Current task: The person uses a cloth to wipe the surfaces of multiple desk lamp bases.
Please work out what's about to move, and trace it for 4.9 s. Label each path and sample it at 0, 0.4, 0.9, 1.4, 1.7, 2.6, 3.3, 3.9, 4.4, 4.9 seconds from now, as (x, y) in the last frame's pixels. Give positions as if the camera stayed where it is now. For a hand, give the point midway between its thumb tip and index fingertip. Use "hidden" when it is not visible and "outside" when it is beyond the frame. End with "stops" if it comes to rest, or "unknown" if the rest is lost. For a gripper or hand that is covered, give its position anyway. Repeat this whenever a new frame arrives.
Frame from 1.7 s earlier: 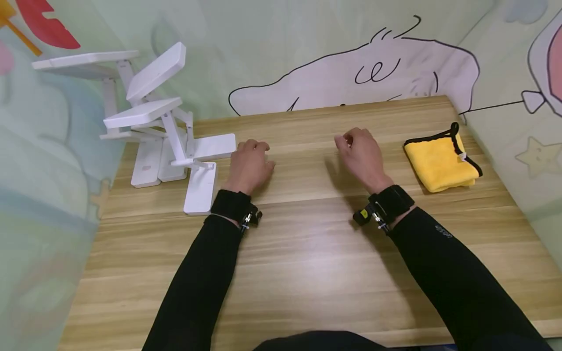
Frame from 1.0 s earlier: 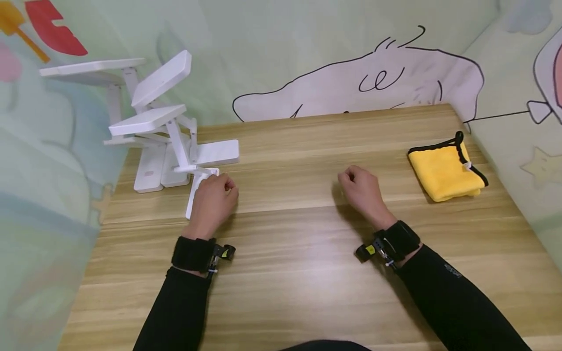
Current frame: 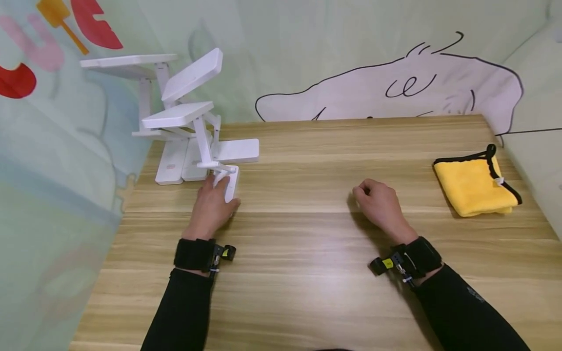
white folding desk lamp: (205, 155) (211, 154) (242, 153) (284, 151) (303, 150) (319, 148) (317, 147) (317, 147) (316, 147) hidden
yellow cloth with black trim: (475, 184) (475, 184) (475, 184) (475, 184) (475, 184) (475, 184) (475, 184) (480, 183) (476, 182) (447, 177)
left hand: (239, 188) (245, 189) (270, 190) (304, 193) (316, 200) stops
right hand: (363, 192) (362, 192) (362, 193) (363, 193) (363, 193) (363, 193) (385, 184) (431, 180) (433, 185) (407, 183)

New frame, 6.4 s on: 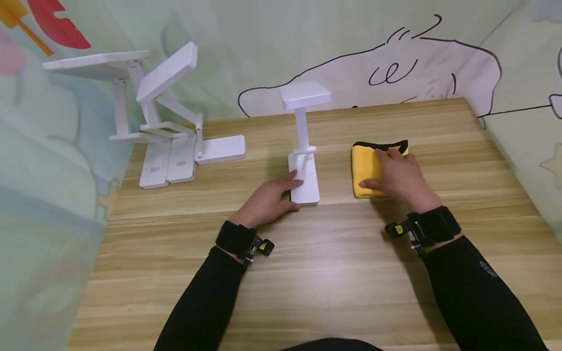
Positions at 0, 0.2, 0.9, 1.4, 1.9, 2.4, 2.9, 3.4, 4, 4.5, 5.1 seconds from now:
yellow cloth with black trim: (378, 169) (372, 169) (362, 173) (354, 164) (307, 169) (311, 168) (322, 165) (311, 168) (305, 170) (330, 179) (326, 185)
right hand: (374, 168) (373, 169) (369, 172) (364, 162) (317, 172) (316, 171) (332, 171) (321, 170) (310, 170) (335, 174) (323, 185)

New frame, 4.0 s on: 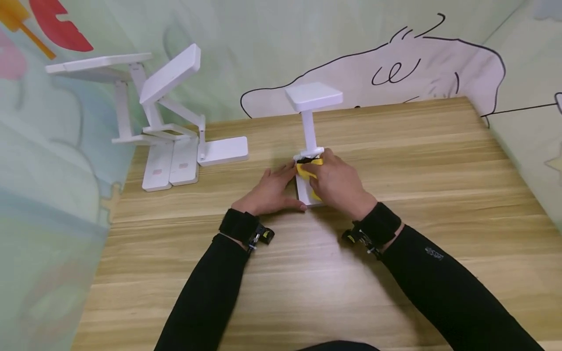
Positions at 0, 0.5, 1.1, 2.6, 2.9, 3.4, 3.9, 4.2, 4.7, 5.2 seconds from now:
yellow cloth with black trim: (309, 171) (335, 180) (330, 186) (337, 173) (334, 185) (340, 193) (328, 188) (343, 207) (323, 191) (339, 186)
right hand: (314, 171) (339, 174) (327, 185) (327, 154) (331, 167) (335, 178) (328, 182) (336, 200) (324, 192) (342, 186)

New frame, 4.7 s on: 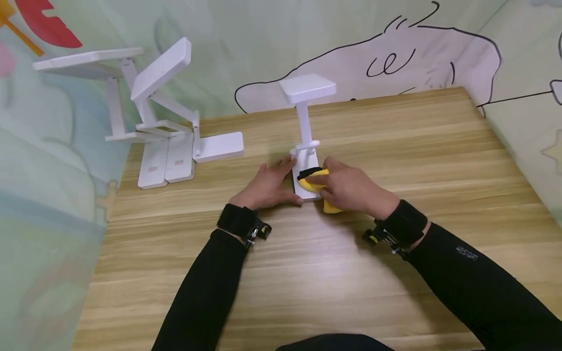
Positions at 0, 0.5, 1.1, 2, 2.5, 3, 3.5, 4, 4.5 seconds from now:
yellow cloth with black trim: (319, 185) (334, 180) (334, 207) (327, 212) (308, 190) (332, 179) (309, 174) (324, 180) (336, 200)
right hand: (320, 186) (338, 180) (335, 193) (330, 211) (315, 184) (336, 170) (314, 164) (329, 167) (337, 190)

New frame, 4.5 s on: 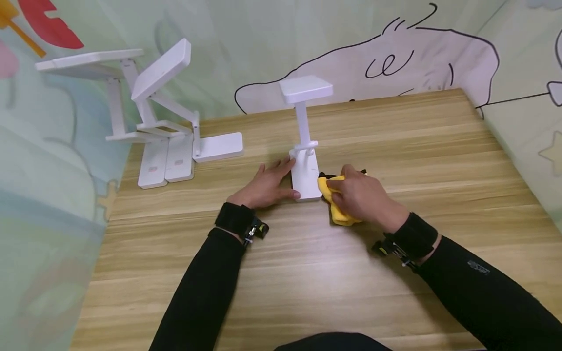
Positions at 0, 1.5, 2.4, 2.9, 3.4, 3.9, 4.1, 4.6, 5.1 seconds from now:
yellow cloth with black trim: (335, 200) (325, 185) (258, 169) (310, 171) (301, 168) (310, 174) (311, 168) (284, 171) (304, 178)
right hand: (336, 190) (339, 169) (339, 182) (321, 190) stops

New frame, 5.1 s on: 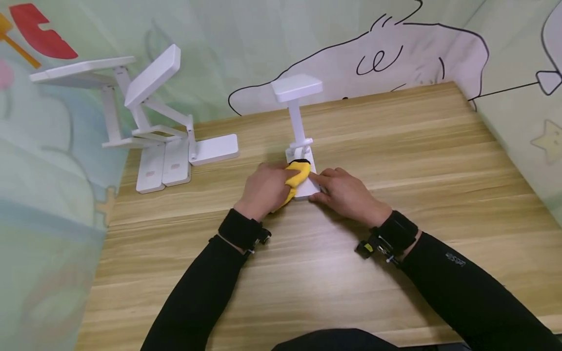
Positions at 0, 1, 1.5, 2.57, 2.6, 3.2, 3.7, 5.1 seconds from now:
yellow cloth with black trim: (298, 176) (294, 188) (276, 161) (295, 196) (295, 196) (266, 156) (291, 146) (290, 185)
left hand: (298, 178) (297, 191) (282, 150) (301, 190) (301, 191) (273, 156) (296, 144) (293, 181)

